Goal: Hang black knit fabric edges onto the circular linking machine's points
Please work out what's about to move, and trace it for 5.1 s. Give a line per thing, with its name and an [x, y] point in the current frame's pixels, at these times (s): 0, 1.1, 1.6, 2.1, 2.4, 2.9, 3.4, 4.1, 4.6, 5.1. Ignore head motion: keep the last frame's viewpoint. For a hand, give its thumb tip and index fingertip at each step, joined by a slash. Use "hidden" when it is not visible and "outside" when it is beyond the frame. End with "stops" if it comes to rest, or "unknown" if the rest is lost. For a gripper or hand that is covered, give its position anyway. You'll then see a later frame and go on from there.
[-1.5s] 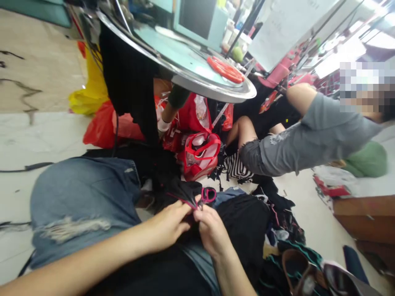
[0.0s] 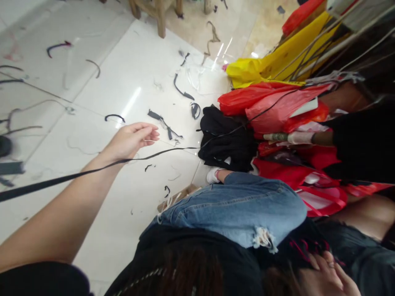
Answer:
bundle of black knit pieces with pink edging: [299, 251] [298, 240] [291, 236] [349, 275] [330, 261] [297, 209] [308, 237] [317, 232] [326, 255] [343, 257]
left hand: [155, 130]/[156, 130] [166, 136]/[167, 137] [193, 144]/[192, 142] [302, 185]/[294, 179] [289, 228]/[283, 221] [292, 232]/[299, 231] [267, 189]/[270, 189] [297, 252]/[303, 255] [284, 185]/[284, 188] [313, 176]/[316, 183]
right hand: [330, 260]/[328, 257] [310, 244]/[313, 246] [316, 245]/[315, 243] outside outside [314, 240]/[310, 240] outside [368, 281]/[351, 275] outside outside

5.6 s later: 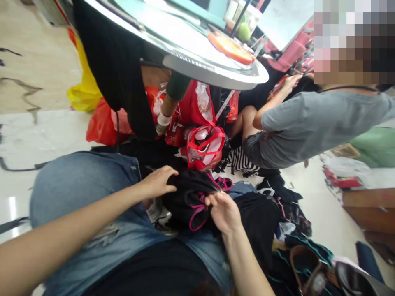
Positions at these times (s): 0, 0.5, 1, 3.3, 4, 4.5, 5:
bundle of black knit pieces with pink edging: [188, 196] [179, 185] [187, 195] [194, 192] [195, 194] [185, 191] [185, 178]
left hand: [176, 194]/[177, 189] [203, 196]/[209, 190] [191, 195]/[192, 194] [145, 144]/[148, 146] [169, 193]/[161, 188] [178, 200]/[179, 201] [187, 195]/[198, 187]
right hand: [218, 193]/[219, 199] [194, 192]/[195, 191] [210, 190]/[209, 201] [235, 190]/[233, 199] [238, 188]/[238, 192] [216, 189]/[218, 198] [214, 190]/[213, 196]

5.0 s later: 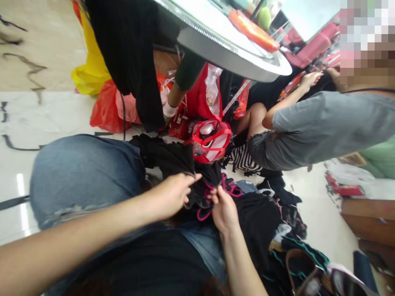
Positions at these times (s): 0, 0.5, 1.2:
bundle of black knit pieces with pink edging: [188, 173] [184, 179] [201, 182]
left hand: [189, 190]/[200, 183] [188, 196]/[205, 179] [191, 167]/[185, 175]
right hand: [217, 188]/[215, 193] [209, 189]/[209, 191] [231, 181]/[231, 184]

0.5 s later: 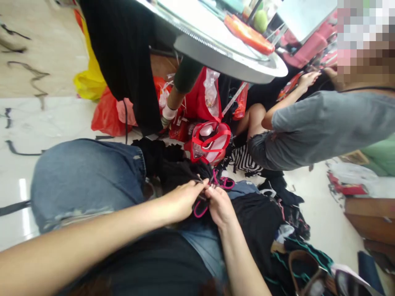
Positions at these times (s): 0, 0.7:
bundle of black knit pieces with pink edging: [184, 179] [201, 182]
left hand: [189, 196]/[205, 179] [190, 168]/[185, 176]
right hand: [210, 189]/[209, 191] [231, 180]/[231, 184]

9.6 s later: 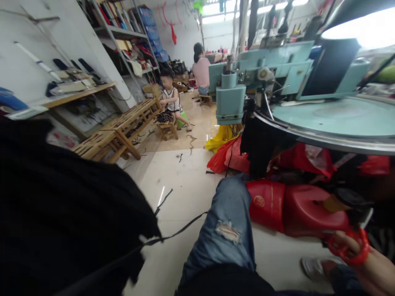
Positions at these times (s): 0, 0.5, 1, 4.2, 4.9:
bundle of black knit pieces with pink edging: hidden [130, 152] [157, 187] [247, 157] [247, 157]
orange-red handled scissors: hidden hidden [218, 193] [384, 109] [384, 109]
red tote bag: [266, 205] [266, 205] [266, 205] [275, 190] [295, 205]

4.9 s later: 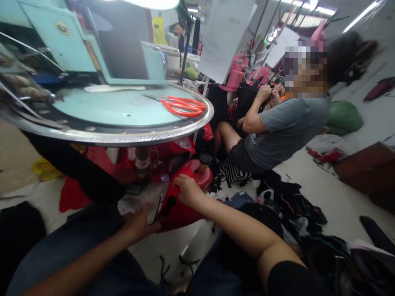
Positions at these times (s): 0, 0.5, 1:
red tote bag: [176, 204] [191, 223] [181, 221]
left hand: [159, 224]/[150, 204] [172, 205]/[171, 212] [166, 194]/[163, 201]
right hand: [180, 191]/[172, 190] [224, 189]/[216, 185] [201, 192]/[201, 188]

